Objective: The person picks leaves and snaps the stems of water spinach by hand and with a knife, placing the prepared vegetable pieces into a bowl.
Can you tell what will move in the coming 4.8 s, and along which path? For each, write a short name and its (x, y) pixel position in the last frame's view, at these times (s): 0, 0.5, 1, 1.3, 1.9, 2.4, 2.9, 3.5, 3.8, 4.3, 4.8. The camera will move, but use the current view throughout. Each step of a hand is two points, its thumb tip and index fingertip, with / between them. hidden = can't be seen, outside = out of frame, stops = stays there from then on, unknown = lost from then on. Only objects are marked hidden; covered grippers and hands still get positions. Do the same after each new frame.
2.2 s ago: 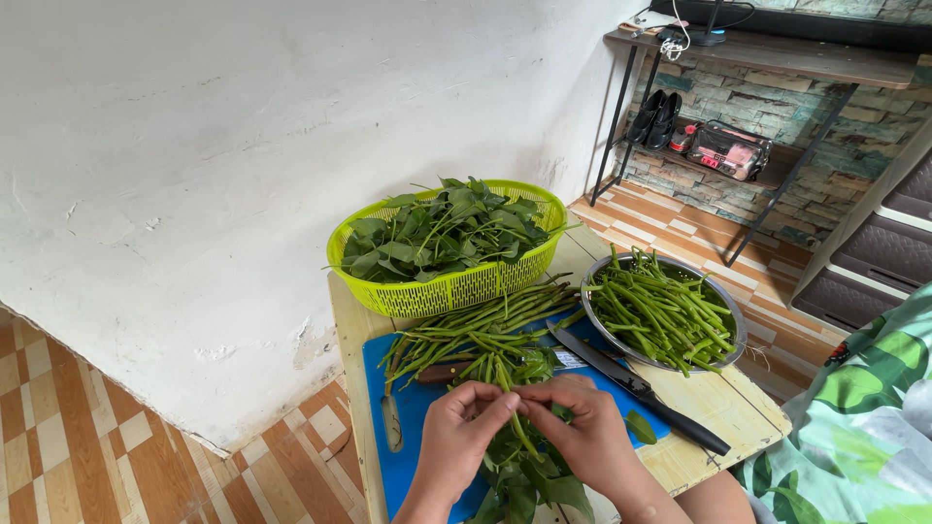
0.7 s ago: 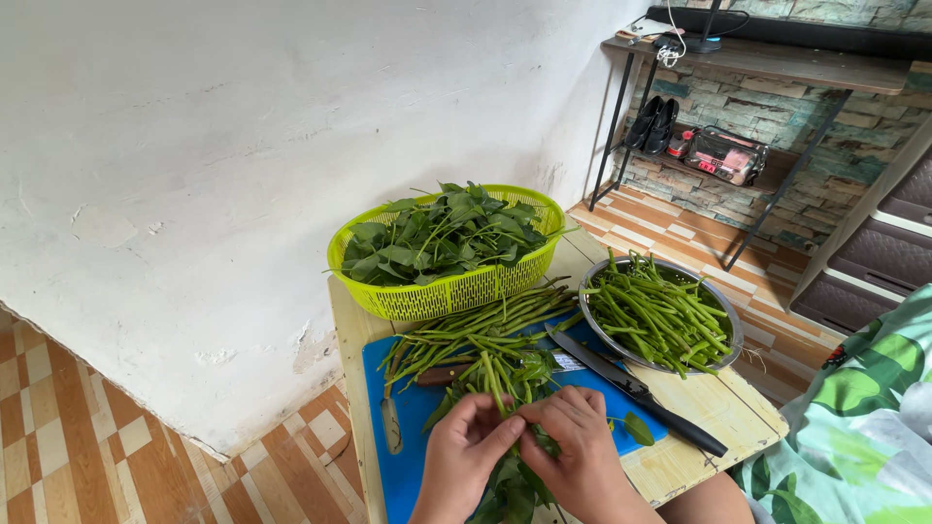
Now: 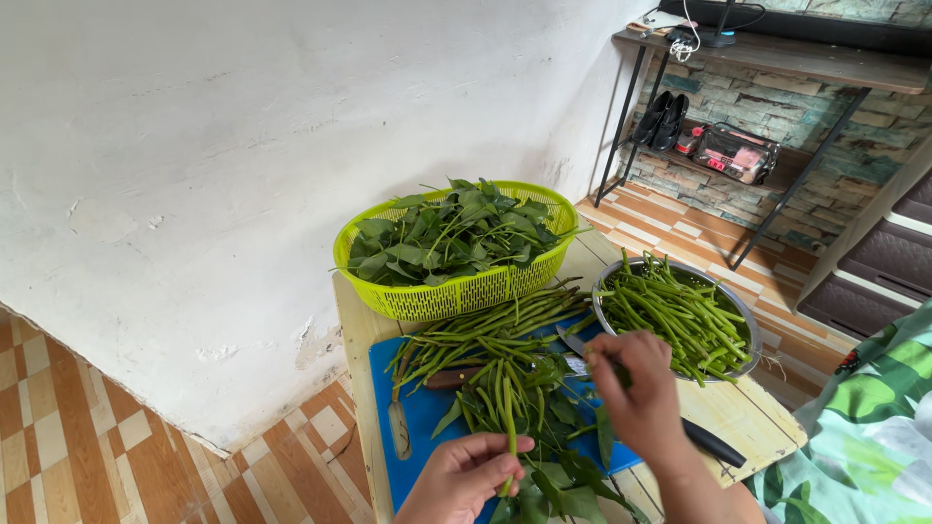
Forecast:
water spinach stalk: (510, 429) (496, 421) (457, 414) (497, 408) (550, 426) (539, 387) (717, 314) hidden hidden hidden hidden
water spinach stalk: hidden hidden hidden hidden hidden hidden hidden hidden hidden (465, 370) (513, 410)
left hand: (511, 460)/(526, 443) (500, 453)/(508, 431) (465, 448)/(466, 421) (489, 437)/(491, 413) (524, 450)/(526, 435) (535, 403)/(532, 376) (481, 392)/(467, 398) (471, 409)/(450, 428) (480, 416)/(470, 409) (464, 372)/(462, 363) (512, 415)/(511, 410)
right hand: (591, 360)/(591, 349) (545, 307)/(542, 300) (542, 221)/(529, 199) (530, 390)/(516, 360) (601, 397)/(593, 386) (584, 397)/(571, 380) (702, 310)/(704, 302) (593, 398)/(586, 375) (521, 488)/(511, 452) (549, 457)/(544, 425) (530, 411)/(526, 396)

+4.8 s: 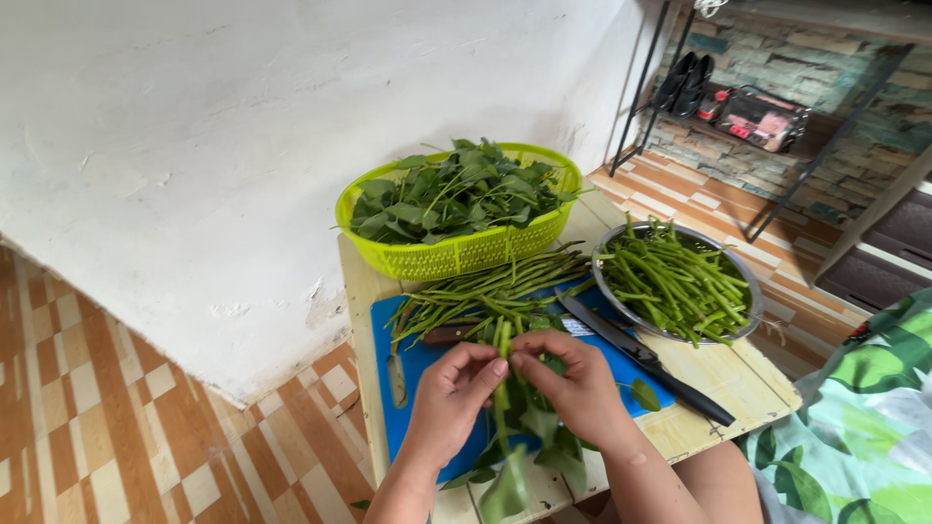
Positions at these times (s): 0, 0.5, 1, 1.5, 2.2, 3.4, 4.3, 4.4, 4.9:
water spinach stalk: (502, 361) (525, 365) (512, 362) (487, 346) (497, 362) (496, 347) hidden hidden hidden
left hand: (501, 366)/(502, 362) (517, 389)/(525, 385) (514, 390)/(514, 389) (498, 370)/(494, 366) (508, 392)/(507, 392) (498, 373)/(502, 368) (498, 341)/(485, 341) (487, 323)/(478, 325) (482, 320)/(484, 320)
right hand: (519, 362)/(515, 348) (534, 359)/(529, 350) (587, 313)/(585, 305) (514, 389)/(510, 371) (567, 327)/(567, 314) (512, 342)/(500, 320) (683, 277)/(691, 265) (660, 287)/(665, 277) (530, 367)/(523, 345)

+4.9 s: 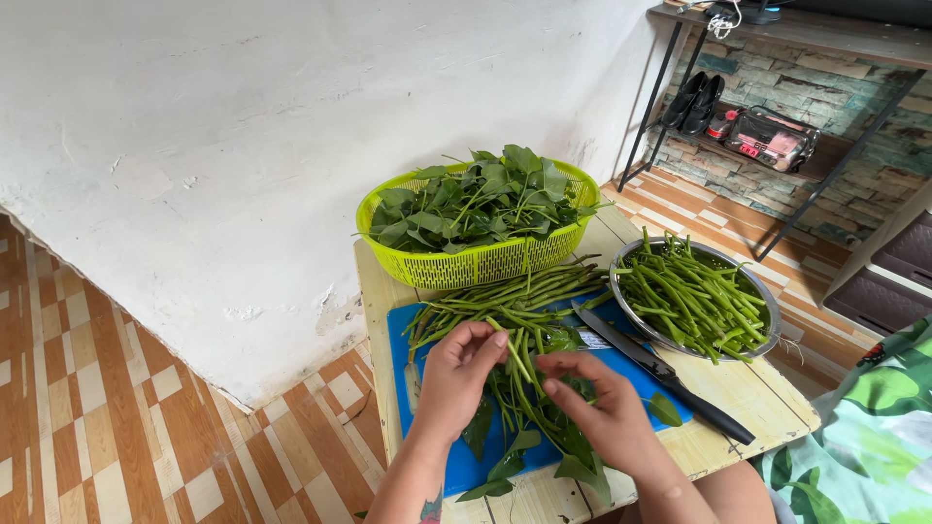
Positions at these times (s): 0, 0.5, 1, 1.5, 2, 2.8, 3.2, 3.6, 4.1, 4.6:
water spinach stalk: (513, 354) (521, 363) (526, 374) (522, 404) (538, 380) hidden hidden hidden hidden hidden
water spinach stalk: hidden hidden hidden hidden hidden hidden hidden (497, 338) (526, 356) (524, 382)
left hand: (502, 338)/(503, 338) (515, 354)/(525, 345) (534, 393)/(527, 375) (528, 417)/(525, 396) (533, 402)/(532, 374) (507, 360)/(499, 361) (493, 334)/(487, 332) (491, 334)/(488, 325) (519, 375)/(519, 369) (513, 403)/(516, 396)
right hand: (548, 388)/(541, 365) (538, 393)/(537, 372) (537, 405)/(538, 389) (586, 361)/(587, 341) (575, 386)/(568, 355) (710, 308)/(717, 303) (676, 353)/(676, 343) (631, 377)/(626, 364) (536, 393)/(537, 379) (590, 361)/(582, 351)

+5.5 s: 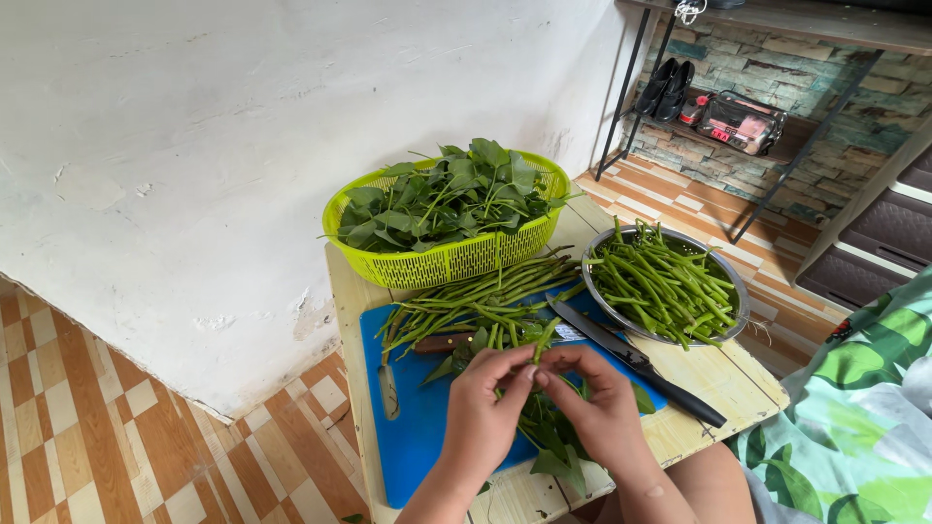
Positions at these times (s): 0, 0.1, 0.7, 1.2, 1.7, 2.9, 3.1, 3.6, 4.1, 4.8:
water spinach stalk: (542, 345) (552, 344) (682, 286) hidden hidden hidden hidden hidden hidden hidden
water spinach stalk: hidden hidden (490, 357) (463, 340) (451, 335) (515, 368) (513, 369) (537, 407) (471, 349) (480, 354)
left hand: (532, 370)/(534, 346) (536, 371)/(541, 344) (496, 367)/(482, 368) (461, 350)/(454, 351) (451, 341)/(455, 334) (510, 391)/(505, 388) (514, 391)/(506, 391) (536, 428)/(527, 427) (481, 375)/(470, 377) (491, 395)/(487, 387)
right hand: (541, 382)/(543, 363) (551, 378)/(553, 359) (671, 284)/(676, 277) (539, 380)/(534, 351) (534, 383)/(533, 368) (551, 372)/(548, 364) (529, 381)/(526, 371) (567, 357)/(572, 351) (515, 415)/(514, 403) (515, 399)/(507, 387)

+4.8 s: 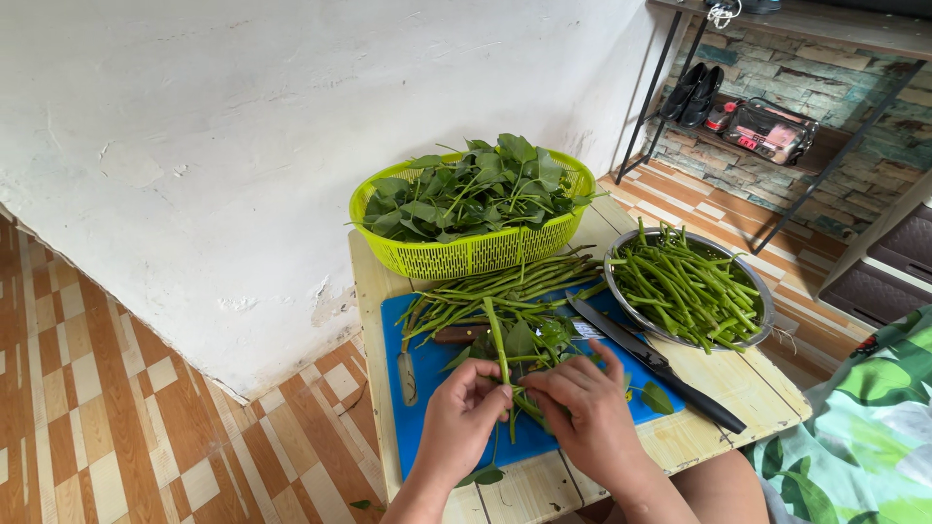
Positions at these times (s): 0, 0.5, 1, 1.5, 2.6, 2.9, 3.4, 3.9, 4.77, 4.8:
water spinach stalk: (499, 349) (500, 357) (534, 334) (702, 243) hidden hidden hidden hidden hidden hidden
water spinach stalk: hidden hidden hidden hidden (527, 363) (531, 383) (522, 373) (528, 384) (515, 375) (516, 375)
left hand: (509, 390)/(504, 382) (505, 401)/(506, 389) (530, 387)/(526, 369) (519, 417)/(531, 405) (521, 364)/(517, 354) (530, 388)/(527, 379) (520, 384)/(516, 369) (528, 397)/(527, 382) (508, 373)/(510, 360) (511, 375)/(511, 361)
right hand: (534, 395)/(527, 382) (563, 344)/(558, 331) (566, 371)/(562, 345) (710, 272)/(713, 263) (542, 380)/(549, 344) (560, 372)/(558, 358) (538, 397)/(540, 381) (551, 378)/(546, 367) (536, 396)/(535, 383) (538, 392)/(537, 381)

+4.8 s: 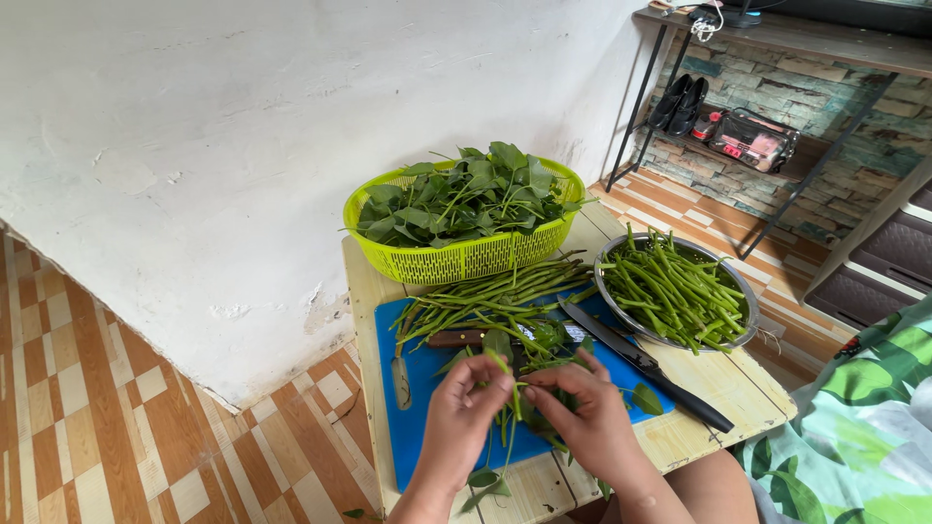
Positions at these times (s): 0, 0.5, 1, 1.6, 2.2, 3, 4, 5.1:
water spinach stalk: (508, 378) (512, 377) (512, 386) (486, 354) (513, 381) (505, 407) hidden hidden
water spinach stalk: hidden hidden hidden hidden hidden hidden (484, 380) (511, 345)
left hand: (503, 379)/(503, 364) (523, 397)/(505, 369) (516, 408)/(502, 381) (490, 379)/(477, 356) (509, 407)/(502, 384) (514, 394)/(508, 367) (480, 392)/(471, 379) (519, 387)/(506, 365)
right hand: (530, 395)/(529, 384) (535, 378)/(531, 364) (560, 329)/(557, 322) (513, 404)/(511, 388) (561, 361)/(554, 353) (594, 359)/(590, 342) (613, 362)/(607, 348) (533, 403)/(533, 389)

